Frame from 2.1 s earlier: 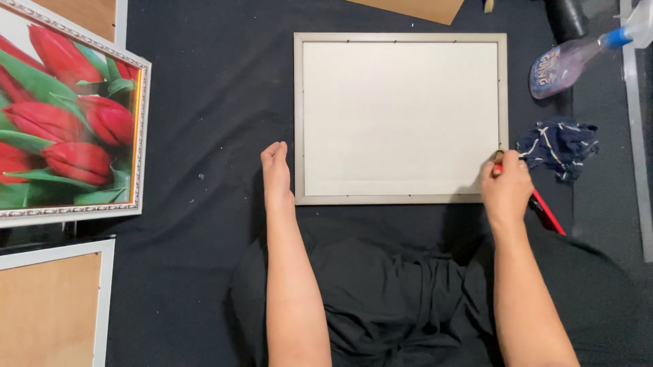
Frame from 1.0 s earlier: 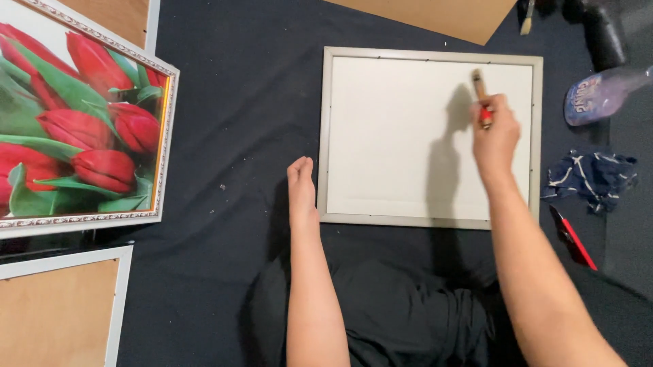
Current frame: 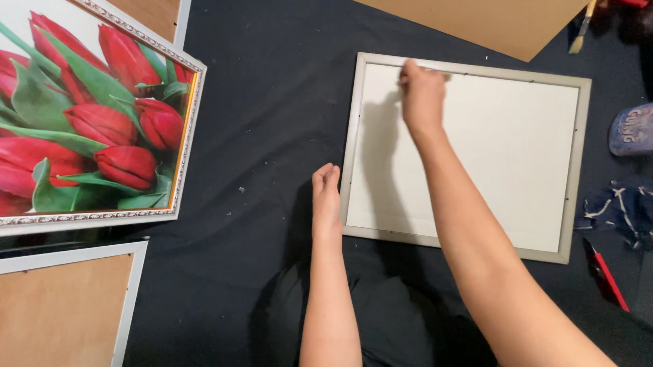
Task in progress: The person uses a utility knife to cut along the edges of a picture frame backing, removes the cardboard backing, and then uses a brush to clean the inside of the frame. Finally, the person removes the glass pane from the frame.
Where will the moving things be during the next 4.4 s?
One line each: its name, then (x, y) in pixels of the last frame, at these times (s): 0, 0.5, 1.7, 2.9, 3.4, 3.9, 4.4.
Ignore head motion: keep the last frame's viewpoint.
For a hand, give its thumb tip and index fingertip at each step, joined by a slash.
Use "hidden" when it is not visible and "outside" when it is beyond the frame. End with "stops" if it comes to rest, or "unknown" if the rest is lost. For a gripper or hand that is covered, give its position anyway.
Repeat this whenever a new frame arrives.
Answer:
wide paintbrush with red-tipped wooden handle: (423, 73) (557, 99) (526, 128) (499, 173) (427, 183) (366, 202) (385, 219)
left hand: (335, 169)/(332, 164) (337, 168)/(335, 163) (333, 169)/(333, 163) (323, 170)/(322, 164) (311, 171)/(309, 165) stops
right hand: (411, 84)/(405, 81) (556, 93)/(560, 97) (535, 110)/(538, 113) (502, 164)/(503, 168) (437, 173)/(438, 170) (379, 199)/(381, 197) (401, 201)/(399, 208)

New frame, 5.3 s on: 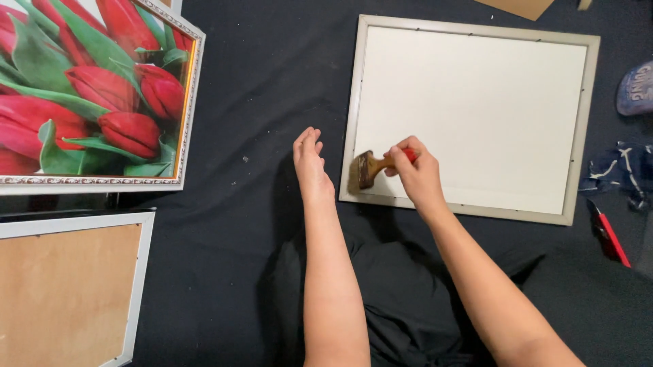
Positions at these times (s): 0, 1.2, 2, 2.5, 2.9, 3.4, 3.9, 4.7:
wide paintbrush with red-tipped wooden handle: (379, 164) (403, 99) (385, 91) (391, 32) outside (387, 20) (573, 26) (384, 15)
right hand: (395, 147)/(389, 154) (429, 72)/(426, 77) (405, 58)/(402, 63) outside outside outside (570, 28)/(581, 18) (390, 22)/(390, 19)

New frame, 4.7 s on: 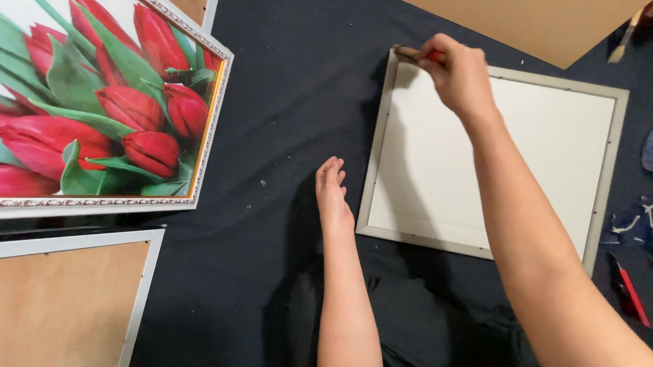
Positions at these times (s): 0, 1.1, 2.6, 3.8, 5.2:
wide paintbrush with red-tipped wooden handle: (416, 55) (442, 54) (436, 57) (441, 224) (638, 224)
grey picture frame with glass pane: (490, 158) (490, 158) (490, 158) (490, 158) (455, 144)
left hand: (333, 165)/(336, 158) (336, 163)/(338, 157) (338, 164)/(340, 157) (332, 177)/(327, 170) (348, 197)/(340, 194)
right hand: (422, 62)/(422, 60) (478, 35)/(481, 39) (444, 60)/(444, 63) (432, 249)/(436, 239) (579, 238)/(573, 236)

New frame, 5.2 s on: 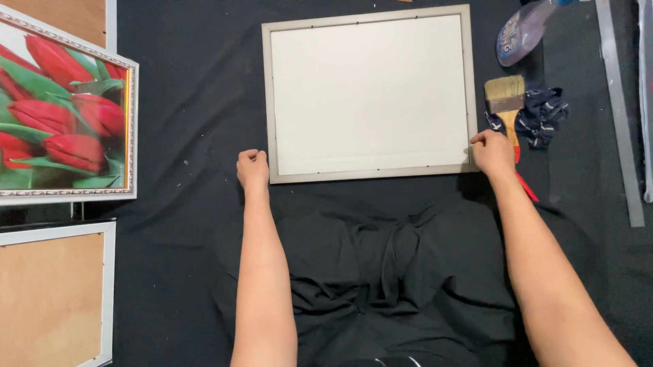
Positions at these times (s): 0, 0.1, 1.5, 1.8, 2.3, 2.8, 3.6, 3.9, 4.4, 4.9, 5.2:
white paper backing sheet: (368, 95) (368, 95) (367, 91) (365, 91) (367, 86) (368, 86) (365, 82) (362, 83) (369, 81) (373, 104) (375, 103)
left hand: (260, 154)/(255, 153) (264, 163)/(255, 158) (286, 176)/(263, 158) (286, 176)/(265, 159) (286, 176)/(263, 158) (285, 174)/(273, 142) (379, 159)/(378, 138) (389, 158)/(385, 130) (390, 160)/(387, 125) (384, 161)/(367, 167) (354, 163)/(336, 164)
right hand: (478, 142)/(474, 142) (481, 143)/(476, 140) (455, 159)/(477, 145) (453, 156)/(478, 146) (453, 151)/(476, 117) (452, 152)/(468, 99) (453, 145)/(469, 124) (441, 148)/(449, 121) (449, 119)/(458, 108) (466, 141)/(478, 122) (463, 150)/(477, 123)

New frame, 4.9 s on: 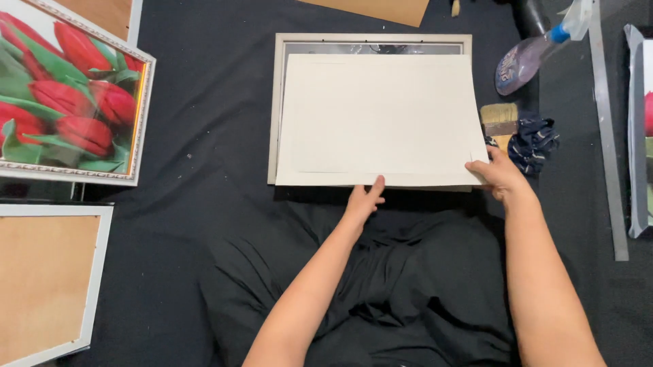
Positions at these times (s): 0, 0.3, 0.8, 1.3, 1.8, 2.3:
white paper backing sheet: (380, 118) (382, 115) (330, 137) (310, 127) (181, 100) (175, 113)
left hand: (385, 173)/(368, 178) (355, 173)/(338, 172) (353, 190)/(307, 183) (296, 156)/(264, 132) (101, 132)/(90, 101) (96, 148)/(65, 120)
right hand: (466, 163)/(479, 146) (462, 170)/(477, 147) (385, 199)/(406, 180) (391, 201)/(403, 197) (372, 200)/(380, 193) (376, 198)/(379, 195)

